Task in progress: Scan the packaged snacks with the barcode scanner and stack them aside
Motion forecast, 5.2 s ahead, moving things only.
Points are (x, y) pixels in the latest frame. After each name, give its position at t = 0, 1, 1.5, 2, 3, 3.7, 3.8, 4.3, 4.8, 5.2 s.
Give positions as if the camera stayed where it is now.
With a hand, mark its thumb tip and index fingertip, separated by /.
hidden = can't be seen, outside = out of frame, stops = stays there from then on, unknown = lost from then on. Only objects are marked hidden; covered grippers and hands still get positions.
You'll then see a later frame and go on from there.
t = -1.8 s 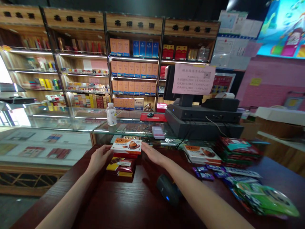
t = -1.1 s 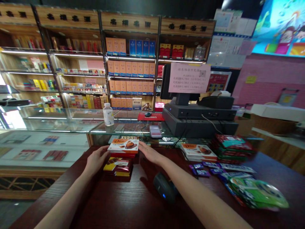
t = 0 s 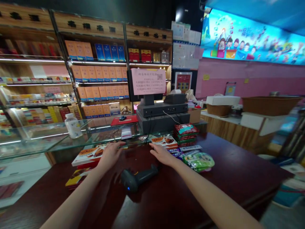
white and orange snack box: (163, 141) (163, 141) (162, 143) (157, 144) (136, 152) (128, 155) (128, 155) (126, 156) (124, 156) (123, 154)
left hand: (122, 148)/(125, 144) (157, 151)/(156, 144) (152, 151)/(155, 144) (147, 155)/(151, 147) (122, 165)/(126, 157) (115, 161)/(116, 158) (117, 162)/(118, 157) (119, 162)/(121, 158) (122, 162)/(121, 154) (114, 161)/(117, 156)
right hand: (151, 151)/(148, 144) (172, 151)/(169, 143) (170, 153)/(166, 144) (171, 149)/(168, 142) (150, 157)/(147, 151) (145, 157)/(141, 152) (145, 158)/(141, 153) (132, 162)/(127, 153) (128, 161)/(126, 157) (133, 157)/(130, 154)

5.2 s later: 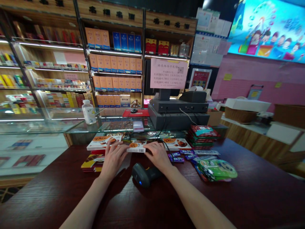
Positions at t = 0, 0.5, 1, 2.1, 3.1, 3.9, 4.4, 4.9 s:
white and orange snack box: (136, 147) (136, 146) (136, 146) (132, 145) (134, 145) (144, 147) (142, 145) (137, 140)
black barcode scanner: (145, 175) (145, 175) (146, 175) (156, 161) (152, 173) stops
left hand: (127, 153)/(129, 148) (128, 152)/(129, 149) (127, 152)/(128, 149) (125, 151)/(125, 147) (125, 151)/(129, 144) (127, 150)/(130, 145) (123, 149)/(125, 141) (115, 150)/(119, 139)
right hand: (146, 152)/(143, 148) (155, 166)/(150, 156) (154, 182)/(145, 167) (162, 171)/(154, 153) (162, 182)/(150, 165) (160, 148)/(158, 141) (159, 149)/(157, 141) (154, 148)/(153, 139)

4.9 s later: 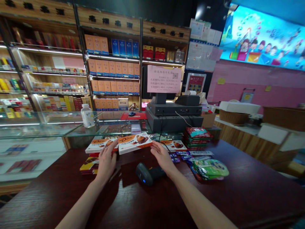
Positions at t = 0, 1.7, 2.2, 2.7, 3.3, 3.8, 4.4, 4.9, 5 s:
white and orange snack box: (135, 142) (103, 143) stops
right hand: (151, 150)/(150, 141) (113, 152)/(109, 146) unknown

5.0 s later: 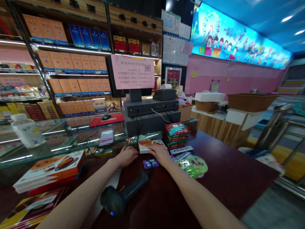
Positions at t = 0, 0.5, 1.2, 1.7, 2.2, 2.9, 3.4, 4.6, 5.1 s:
white and orange snack box: (151, 146) (141, 150) (119, 157) (104, 163) (101, 165) (96, 165) (95, 165) (97, 166) (107, 168)
black barcode scanner: (122, 196) (122, 196) (122, 196) (122, 196) (122, 196) (122, 193) (128, 177) (128, 191) (128, 194)
left hand: (136, 156)/(139, 156) (127, 157)/(132, 146) (98, 161)/(105, 148) (86, 174)/(91, 159) (83, 175)/(89, 166) (80, 178)/(85, 170) (81, 178)/(85, 170) (83, 178)/(88, 170) (85, 182)/(91, 170)
right hand: (149, 151)/(145, 147) (143, 156)/(139, 150) (125, 164)/(120, 158) (117, 167)/(111, 159) (128, 174)/(120, 161) (130, 202)/(120, 185) (132, 194)/(125, 176) (134, 209)/(125, 187) (134, 171)/(132, 160)

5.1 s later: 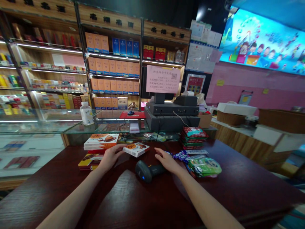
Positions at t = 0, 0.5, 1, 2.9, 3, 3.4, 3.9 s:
white and orange snack box: (136, 149) (139, 149) (141, 148) (101, 135) (101, 134) (101, 135) (100, 136)
right hand: (156, 155)/(154, 148) (154, 151)/(150, 143) (156, 150)/(153, 143) (117, 152)/(115, 141) (116, 151)/(113, 142) (117, 152)/(111, 146) (114, 152)/(108, 147)

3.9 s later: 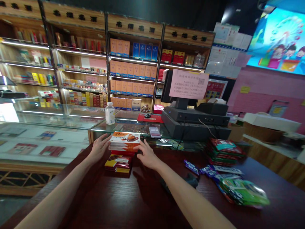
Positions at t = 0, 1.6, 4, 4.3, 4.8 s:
white and orange snack box: (124, 144) (125, 143) (115, 142) stops
white and orange snack box: (125, 138) (125, 137) (116, 136) stops
white and orange snack box: (123, 149) (124, 149) (115, 147) stops
stack of yellow and maroon snack packets: (119, 163) (119, 163) (110, 158) stops
left hand: (108, 142)/(111, 137) (105, 140)/(114, 139) (101, 148)/(110, 150) (101, 147)/(109, 150) (93, 148)/(100, 147)
right hand: (139, 156)/(133, 150) (143, 144)/(137, 142) (126, 151)/(119, 150) (126, 149)/(120, 148) (131, 151)/(126, 151)

